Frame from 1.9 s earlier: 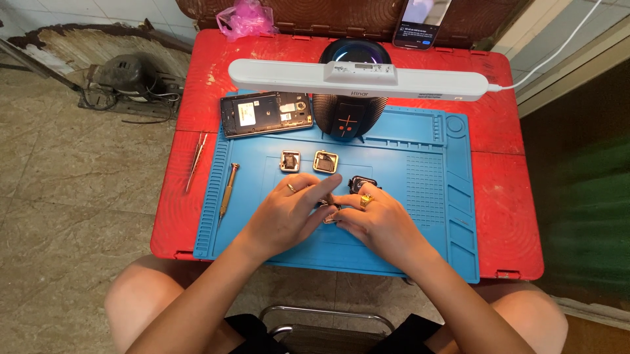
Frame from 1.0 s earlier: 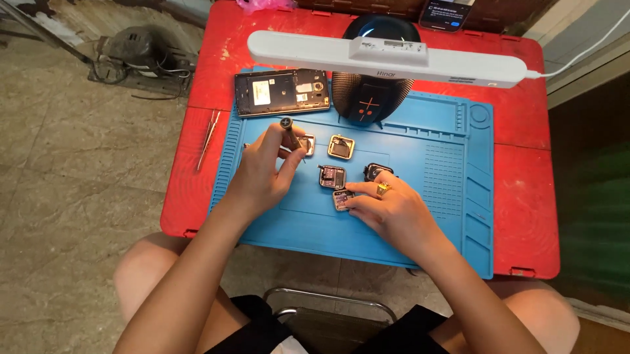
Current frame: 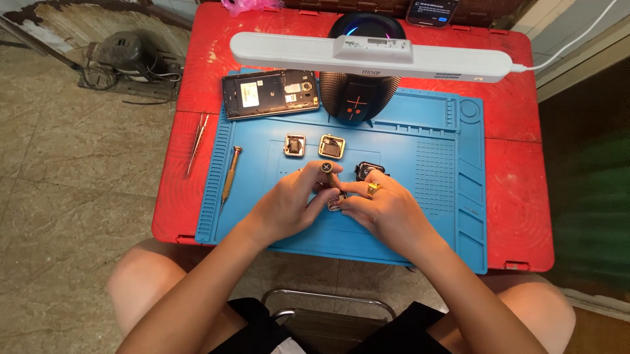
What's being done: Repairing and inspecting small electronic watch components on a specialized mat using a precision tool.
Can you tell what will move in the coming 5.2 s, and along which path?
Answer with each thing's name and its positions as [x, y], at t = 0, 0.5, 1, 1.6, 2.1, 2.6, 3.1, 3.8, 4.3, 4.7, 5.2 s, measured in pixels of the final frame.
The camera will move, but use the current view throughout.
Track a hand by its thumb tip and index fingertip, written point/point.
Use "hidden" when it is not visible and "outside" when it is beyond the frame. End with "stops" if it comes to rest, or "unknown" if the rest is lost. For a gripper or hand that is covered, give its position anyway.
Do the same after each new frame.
brass precision screwdriver with dark cap: [333, 181] [331, 177] [296, 153] [294, 146] [291, 155] [326, 183] [330, 186] [338, 189] [337, 192] [337, 188] [334, 188]
left hand: [337, 188]/[340, 171] [335, 188]/[338, 168] [304, 162]/[302, 141] [298, 159]/[299, 145] [298, 164]/[295, 140] [328, 194]/[326, 161] [331, 196]/[332, 169] [336, 195]/[351, 176] [334, 197]/[347, 178] [332, 196]/[349, 173] [331, 197]/[346, 173]

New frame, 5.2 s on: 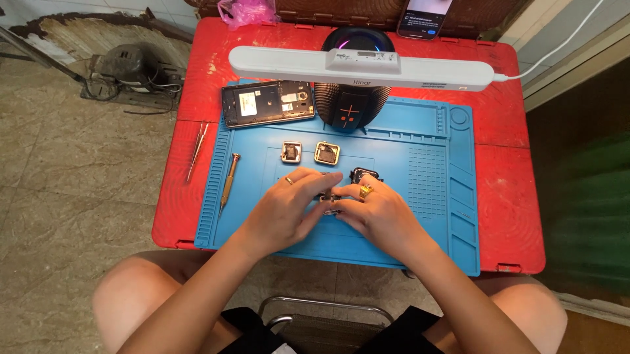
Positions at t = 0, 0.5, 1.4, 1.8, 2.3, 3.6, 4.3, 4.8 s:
brass precision screwdriver with dark cap: [329, 193] [331, 196] [332, 196] [330, 195] [328, 196] [272, 159] [270, 157] [322, 181]
left hand: [326, 202]/[340, 177] [330, 201]/[344, 178] [326, 202]/[343, 180] [326, 204]/[340, 179] [327, 203]/[340, 178] [282, 169]/[281, 154] [281, 169]/[277, 153] [323, 195]/[321, 157]

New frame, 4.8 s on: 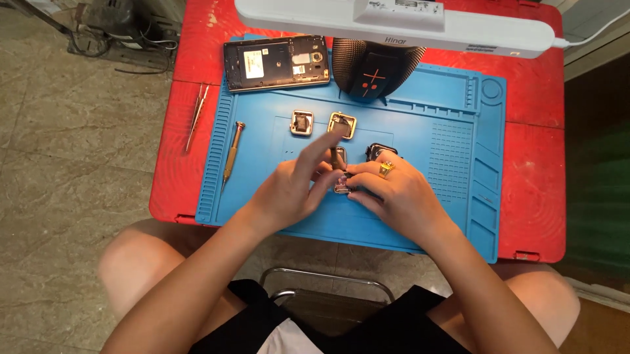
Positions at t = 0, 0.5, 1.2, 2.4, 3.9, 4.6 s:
brass precision screwdriver with dark cap: [337, 157] [342, 161] [344, 165] [342, 162] [348, 173] [348, 171]
left hand: [337, 173]/[338, 130] [342, 177]/[348, 141] [343, 178]/[354, 144] [341, 176]/[348, 139] [346, 176]/[365, 154] [345, 175]/[363, 152]

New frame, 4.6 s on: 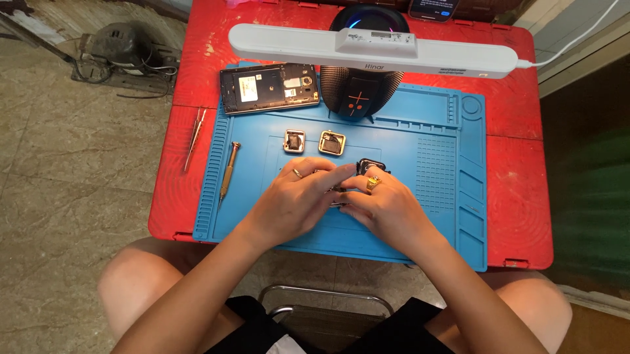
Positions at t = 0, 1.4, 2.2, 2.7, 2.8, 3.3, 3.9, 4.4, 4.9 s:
brass precision screwdriver with dark cap: [338, 186] [340, 190] [342, 189] [342, 189] [341, 190] [341, 190] [333, 182] [283, 150] [287, 150]
left hand: [336, 190]/[351, 168] [339, 192]/[355, 173] [337, 193]/[355, 173] [337, 193]/[356, 173] [338, 194]/[357, 174] [338, 193]/[356, 173] [333, 190]/[341, 163] [289, 165]/[288, 148] [292, 167]/[287, 155]

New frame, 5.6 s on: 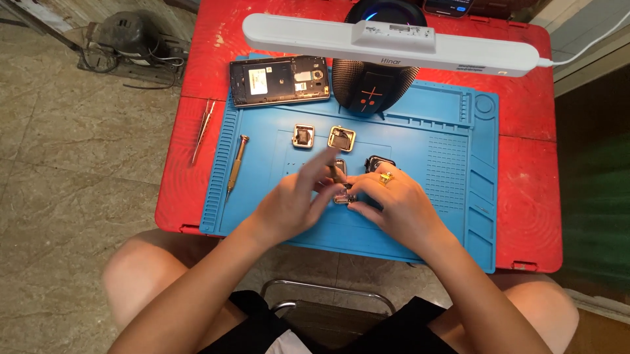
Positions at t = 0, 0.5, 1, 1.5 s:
brass precision screwdriver with dark cap: [339, 174] [344, 176] [351, 185] [356, 184]
left hand: [336, 187]/[334, 146] [342, 191]/[351, 155] [347, 192]/[365, 167] [350, 189]/[367, 172]

